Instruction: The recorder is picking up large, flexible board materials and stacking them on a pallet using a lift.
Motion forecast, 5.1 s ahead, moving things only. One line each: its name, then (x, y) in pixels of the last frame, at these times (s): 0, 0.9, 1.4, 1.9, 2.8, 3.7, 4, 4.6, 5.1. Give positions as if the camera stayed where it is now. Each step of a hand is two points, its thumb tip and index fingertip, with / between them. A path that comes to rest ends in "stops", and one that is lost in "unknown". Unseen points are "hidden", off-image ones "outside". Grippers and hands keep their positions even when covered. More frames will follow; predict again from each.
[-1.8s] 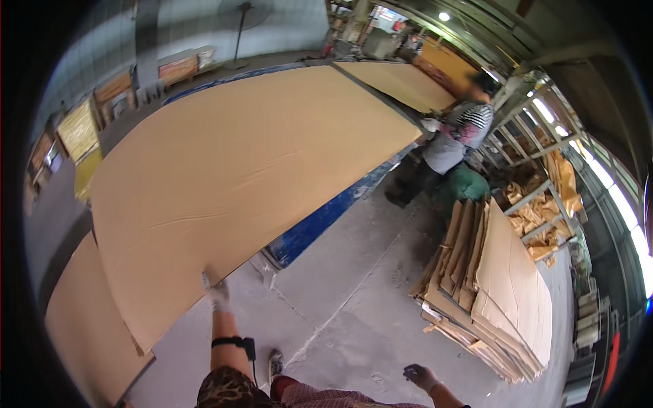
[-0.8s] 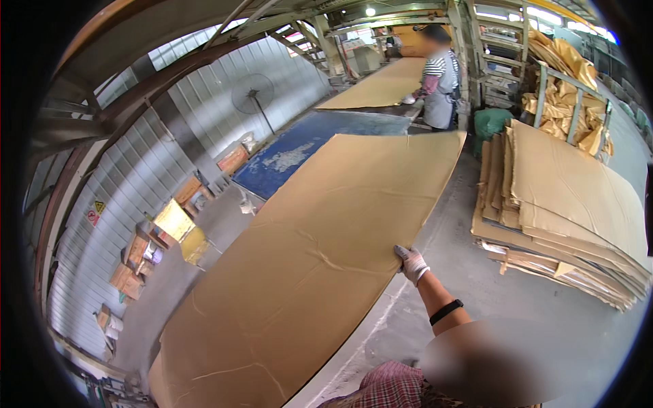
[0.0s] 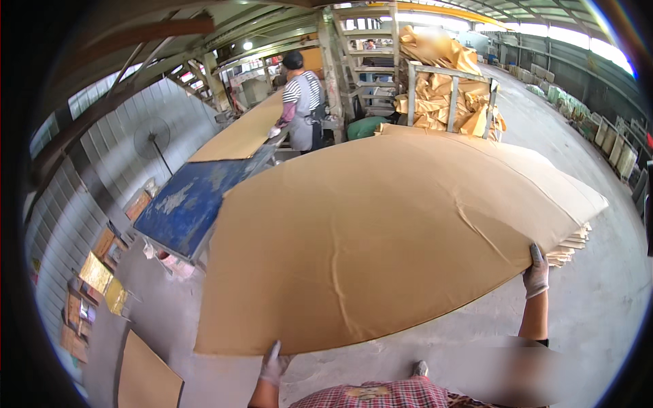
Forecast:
large tan flexible sheet: (377, 224) (469, 173) (438, 167) stops
large tan flexible sheet: (245, 133) (245, 133) (245, 133) (245, 133) (245, 133) (245, 133) (245, 133) (164, 247) (162, 268)
left hand: (277, 341)/(286, 333) (418, 203)/(416, 205) (421, 215)/(421, 219) (394, 361)/(396, 362) outside (189, 334)/(193, 336) (183, 317)/(194, 320) (144, 317)/(148, 317) (120, 391)/(124, 393)
right hand: (531, 243)/(529, 236) (527, 210)/(523, 212) (512, 243)/(512, 240) (438, 236)/(440, 238) (321, 286)/(327, 282) (206, 270)/(209, 272) (196, 267)/(201, 273) (202, 278)/(205, 283) (182, 263)/(186, 264)

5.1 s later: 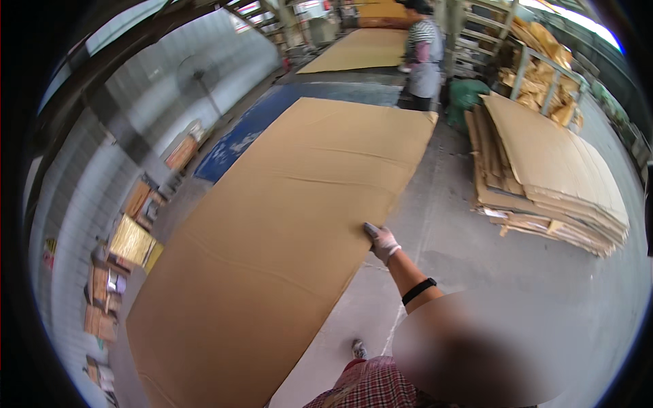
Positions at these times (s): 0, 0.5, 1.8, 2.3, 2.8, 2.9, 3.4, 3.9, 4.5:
large tan flexible sheet: (281, 230) (482, 208) (576, 155) (539, 140) stops
left hand: outside (371, 382)/(377, 376) (557, 186)/(556, 187) (535, 263)/(530, 268) (500, 321)/(497, 321) (490, 325)/(488, 325) (450, 396)/(447, 396) (376, 398)/(372, 398) (324, 373)/(323, 371)
right hand: (356, 225)/(352, 225) (582, 212)/(574, 211) (583, 200)/(582, 202) (563, 238)/(561, 239) (521, 229)/(520, 231) (508, 231)/(505, 231) (467, 249)/(467, 246) (402, 256)/(395, 256) (341, 183)/(343, 190)

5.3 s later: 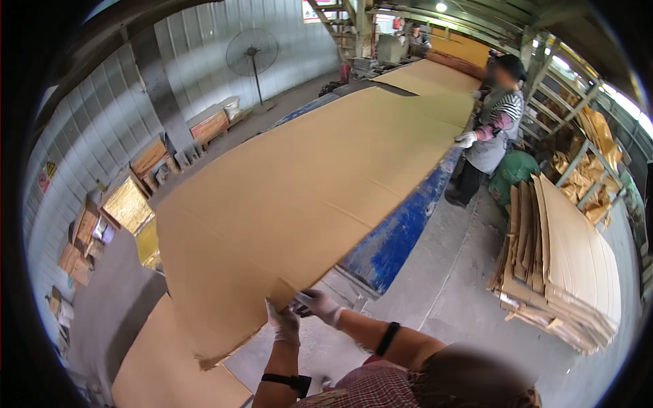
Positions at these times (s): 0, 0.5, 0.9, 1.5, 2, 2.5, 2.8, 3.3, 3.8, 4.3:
large tan flexible sheet: (306, 184) (258, 259) (314, 306) (556, 296) (581, 301) (580, 273) (577, 264) (570, 252) stops
left hand: (266, 299)/(275, 291) outside outside outside (552, 330)/(544, 329) (569, 298)/(566, 293) (566, 292)/(563, 293) (525, 375)/(516, 376) outside/(470, 405) outside
right hand: (299, 295)/(295, 302) (388, 310)/(375, 310) (416, 329)/(408, 329) (617, 340)/(613, 338) (605, 347)/(604, 345) (582, 321)/(581, 323) (584, 310)/(584, 312) (557, 330)/(557, 332) (520, 340)/(520, 338) (443, 361)/(440, 361)

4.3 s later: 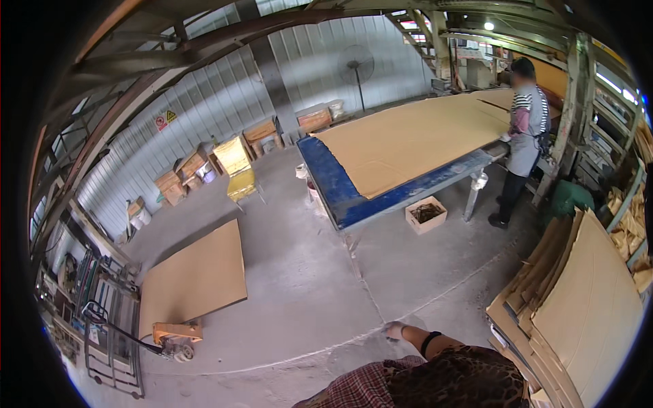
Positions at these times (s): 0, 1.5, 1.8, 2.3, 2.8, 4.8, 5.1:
large tan flexible sheet: (408, 138) (347, 148) (331, 145) (279, 172) (317, 224) (579, 277) (579, 277)
left hand: (262, 399)/(265, 396) (292, 214)/(301, 217) (273, 211)/(277, 214) (167, 251)/(173, 250) (180, 308)/(188, 310) outside (308, 385)/(311, 386)
right hand: (383, 338)/(382, 338) (317, 204)/(315, 213) (299, 199)/(299, 206) (335, 217)/(332, 217) (315, 288)/(326, 289) (457, 368)/(455, 370) (434, 344)/(436, 344)

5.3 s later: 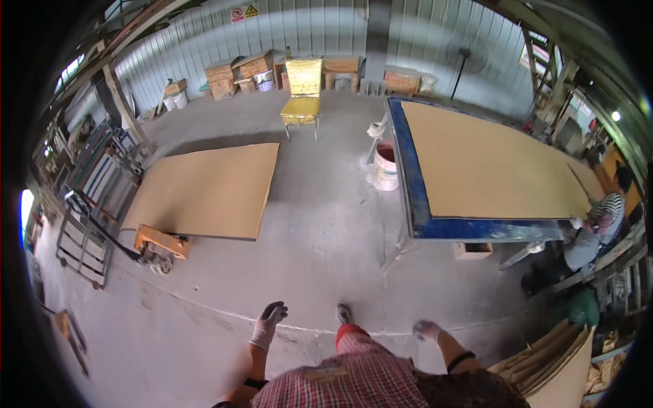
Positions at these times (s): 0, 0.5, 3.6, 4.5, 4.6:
large tan flexible sheet: (485, 168) (443, 146) (216, 131) (210, 173) (214, 175)
left hand: (277, 313)/(280, 309) (237, 246)/(241, 247) (241, 120)/(241, 126) (278, 171)/(271, 173) (274, 168)/(270, 175)
right hand: (411, 329)/(411, 329) (379, 176)/(390, 165) (216, 116)/(214, 124) (212, 138)/(211, 142) (218, 147)/(216, 149)

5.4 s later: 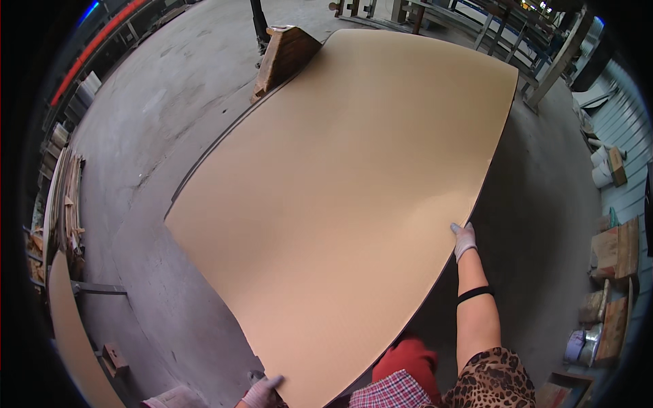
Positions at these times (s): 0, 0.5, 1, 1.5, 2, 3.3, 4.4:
large tan flexible sheet: (342, 189) (313, 204) (338, 175) (351, 165) (347, 187) (316, 191) (246, 279)
left hand: (282, 379)/(286, 376) outside/(230, 405) (276, 369)/(274, 359) (285, 301)/(283, 289) (279, 394)/(280, 388) (282, 347)/(278, 341) unknown
right hand: (448, 225)/(454, 219) (396, 296)/(396, 288) (424, 249)/(427, 245) (456, 177)/(457, 174) (407, 293)/(410, 287) (412, 248)/(416, 245) (300, 335)/(296, 321)

